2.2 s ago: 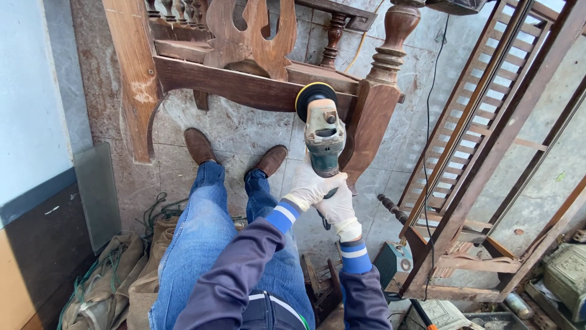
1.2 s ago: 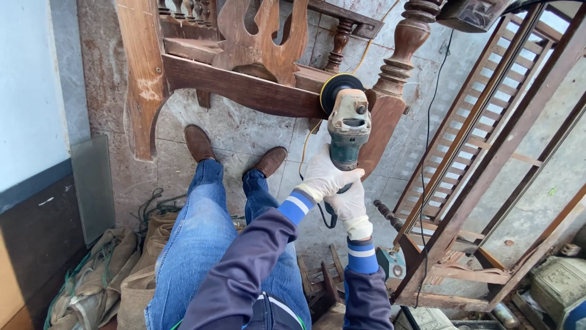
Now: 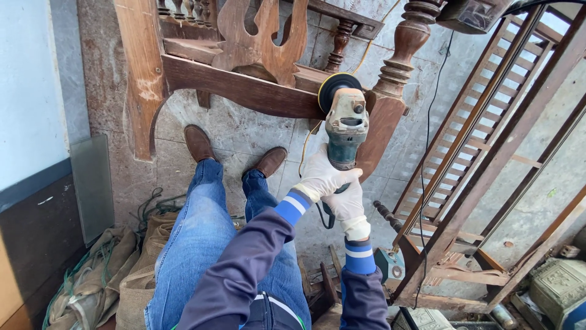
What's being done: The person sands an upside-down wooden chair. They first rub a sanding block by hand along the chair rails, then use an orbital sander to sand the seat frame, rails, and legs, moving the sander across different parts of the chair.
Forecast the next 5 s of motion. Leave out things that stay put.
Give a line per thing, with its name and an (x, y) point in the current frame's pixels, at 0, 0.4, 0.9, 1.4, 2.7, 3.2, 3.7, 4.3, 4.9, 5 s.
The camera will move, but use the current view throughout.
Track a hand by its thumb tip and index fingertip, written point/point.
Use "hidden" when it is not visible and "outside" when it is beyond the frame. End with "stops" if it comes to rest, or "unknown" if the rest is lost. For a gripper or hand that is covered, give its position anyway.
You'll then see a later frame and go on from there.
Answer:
teal and grey electric sander with yellow-rimmed disc: (346, 124) (287, 113) (302, 110) (357, 121) (320, 140) (304, 125) (332, 116) (308, 55) (277, 38) (271, 43)
left hand: (359, 172)/(337, 153) (310, 160)/(296, 140) (322, 159)/(308, 139) (370, 168)/(348, 151) (343, 183)/(329, 165) (328, 170)/(312, 152) (344, 163)/(325, 143) (322, 99)/(303, 88) (302, 74)/(285, 68) (300, 77)/(283, 70)
right hand: (316, 188)/(332, 167) (272, 178)/(297, 161) (283, 176)/(307, 159) (328, 183)/(344, 163) (307, 198)/(323, 179) (290, 189)/(312, 168) (304, 179)/(322, 160) (281, 125)/(305, 109) (269, 110)/(292, 93) (269, 113)/(292, 94)

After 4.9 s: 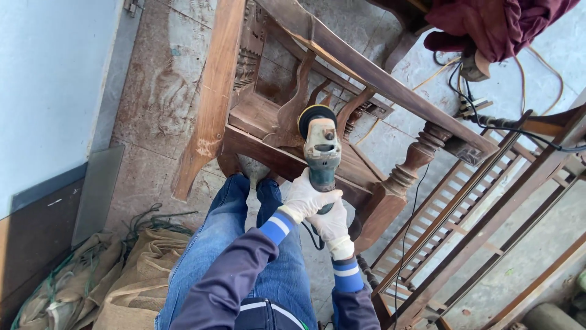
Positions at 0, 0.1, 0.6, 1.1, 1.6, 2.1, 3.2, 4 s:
teal and grey electric sander with yellow-rimmed disc: (321, 150) (315, 153) (334, 152) (348, 155) (335, 166) (295, 153) (295, 154) (317, 171)
left hand: (340, 194)/(323, 175) (338, 196)/(321, 177) (351, 196)/(330, 178) (363, 199)/(344, 178) (346, 207)/(327, 190) (315, 193)/(301, 175) (312, 196)/(300, 176) (322, 215)/(306, 195)
right hand: (302, 207)/(322, 191) (302, 210)/(322, 192) (311, 209)/(331, 194) (324, 210)/(342, 196) (308, 218)/(328, 203) (279, 208)/(302, 192) (277, 208)/(299, 193) (282, 221)/(305, 207)

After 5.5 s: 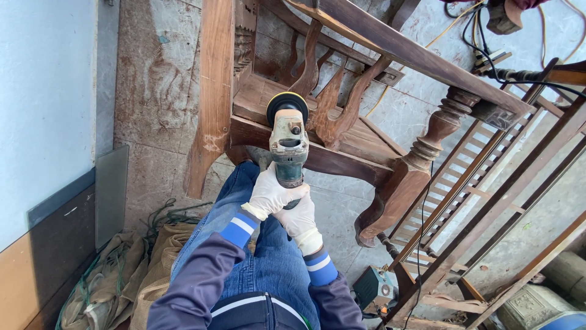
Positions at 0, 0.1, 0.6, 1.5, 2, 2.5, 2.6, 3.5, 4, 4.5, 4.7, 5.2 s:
teal and grey electric sander with yellow-rimmed disc: (288, 144) (293, 146) (341, 163) (313, 136) (290, 142) (306, 138) (312, 129) (312, 110) (323, 77) (311, 64) (315, 66) (309, 115)
left hand: (307, 188)/(292, 168) (312, 190)/(296, 169) (344, 206)/(326, 184) (328, 182)/(310, 164) (311, 183)/(296, 164) (323, 180)/(305, 163) (328, 173)/(310, 155) (332, 157)/(313, 139) (344, 128)/(324, 113) (337, 112)/(319, 98) (339, 118)/(322, 105) (331, 159)/(310, 143)
right hand: (266, 201)/(286, 180) (272, 203)/(293, 182) (303, 213)/(321, 195) (288, 197)/(307, 177) (276, 201)/(296, 182) (287, 195)/(306, 177) (291, 190)/(310, 172) (294, 176)/(313, 158) (304, 153)/(326, 132) (299, 141)/(325, 120) (302, 145)/(326, 124) (294, 178)/(314, 160)

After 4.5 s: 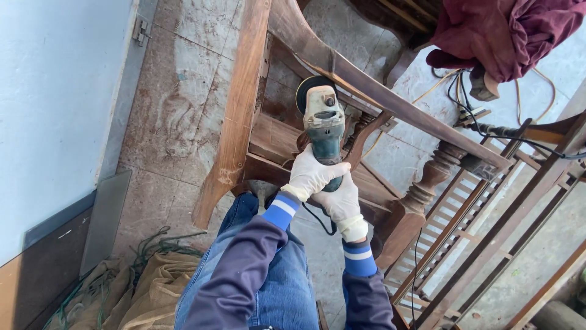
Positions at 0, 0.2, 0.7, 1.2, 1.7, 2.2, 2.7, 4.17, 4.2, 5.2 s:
teal and grey electric sander with yellow-rimmed disc: (324, 121) (326, 122) (317, 163) (336, 158) (304, 178) (319, 163) (316, 158) (360, 198) (360, 199) (379, 163)
left hand: (346, 165)/(328, 150) (348, 170)/(331, 155) (338, 206)/(317, 188) (350, 205)/(330, 185) (333, 216)/(315, 198) (342, 208)/(324, 186) (339, 203)/(322, 184) (364, 243)/(345, 220) (365, 243)/(345, 221) (383, 211)/(361, 185)
right hand: (308, 187)/(332, 169) (311, 191)/(332, 172) (300, 221)/(318, 203) (309, 218)/(326, 202) (299, 234)/(318, 212) (304, 223)/(322, 204) (301, 219)/(320, 200) (323, 250)/(339, 233) (323, 250)/(339, 234) (342, 221)/(356, 205)

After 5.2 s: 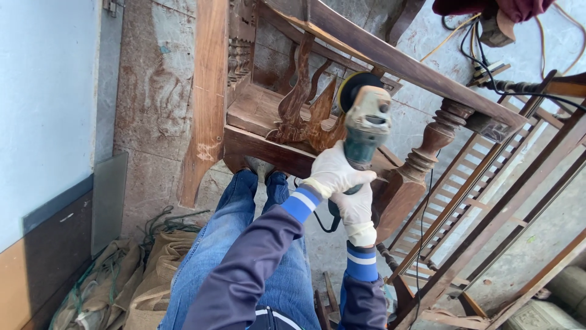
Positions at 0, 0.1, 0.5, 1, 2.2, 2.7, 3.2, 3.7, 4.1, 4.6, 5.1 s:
teal and grey electric sander with yellow-rimmed disc: (367, 123) (371, 124) (334, 139) (320, 139) (337, 178) (342, 182) (310, 159) (293, 150) (331, 160) (293, 139) (292, 128)
left hand: (372, 175)/(349, 149) (374, 177)/(349, 148) (349, 186)/(328, 165) (342, 186)/(322, 166) (347, 222)/(331, 199) (345, 226)/(329, 200) (323, 205)/(307, 184) (309, 195)/(293, 175) (333, 207)/(314, 183) (310, 182)/(295, 163) (311, 173)/(296, 153)
right hand: (329, 189)/(345, 171) (332, 190)/(346, 172) (308, 201)/(324, 182) (302, 202)/(322, 184) (310, 233)/(323, 216) (306, 235)/(321, 218) (283, 216)/(306, 197) (272, 209)/(293, 189) (294, 217)/(311, 199) (275, 200)/(294, 181) (277, 193)/(296, 172)

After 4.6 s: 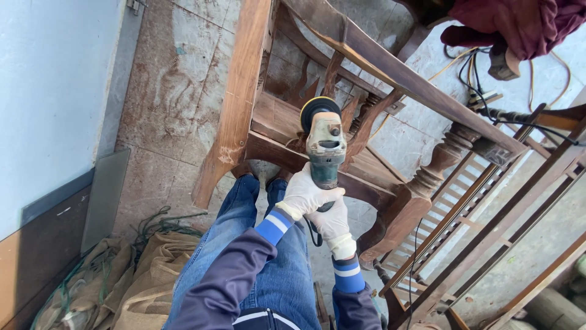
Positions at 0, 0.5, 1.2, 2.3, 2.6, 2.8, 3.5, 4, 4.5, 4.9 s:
teal and grey electric sander with yellow-rimmed disc: (325, 147) (326, 137) (317, 134) (323, 152) (319, 160) (337, 164) (322, 169) (349, 180) (370, 191) (354, 184)
left hand: (342, 191)/(324, 170) (345, 182)/(327, 161) (342, 180)/(325, 161) (335, 198)/(316, 178) (333, 205)/(315, 186) (341, 210)/(322, 188) (334, 214)/(318, 191) (357, 224)/(337, 199) (373, 223)/(357, 199) (363, 215)/(355, 192)
right hand: (301, 205)/(319, 187) (305, 198)/(323, 179) (305, 197)/(324, 178) (299, 212)/(316, 195) (297, 218)/(314, 201) (304, 222)/(321, 205) (293, 222)/(313, 203) (315, 231)/(332, 213) (322, 237)/(341, 222) (315, 231)/(337, 212)

